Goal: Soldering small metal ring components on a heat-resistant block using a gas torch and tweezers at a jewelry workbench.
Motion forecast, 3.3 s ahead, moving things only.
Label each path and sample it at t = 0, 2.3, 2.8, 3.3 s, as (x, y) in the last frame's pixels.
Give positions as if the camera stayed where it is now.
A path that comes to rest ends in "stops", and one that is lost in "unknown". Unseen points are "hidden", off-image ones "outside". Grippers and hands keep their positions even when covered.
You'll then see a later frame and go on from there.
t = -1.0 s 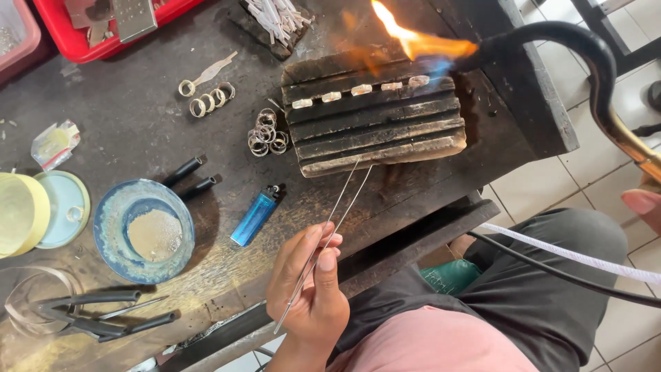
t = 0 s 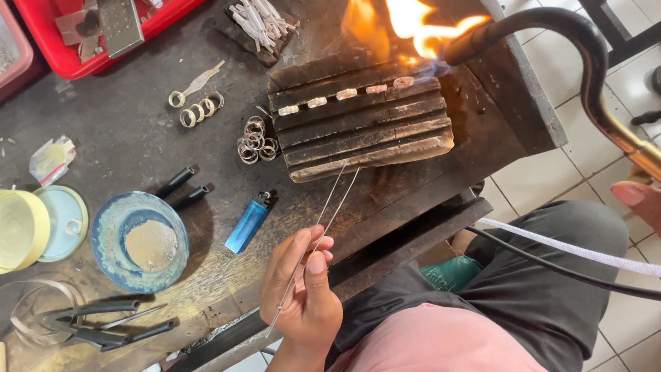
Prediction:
gas torch with curved black neck and brass handle: (593, 81) hidden hidden (549, 103)

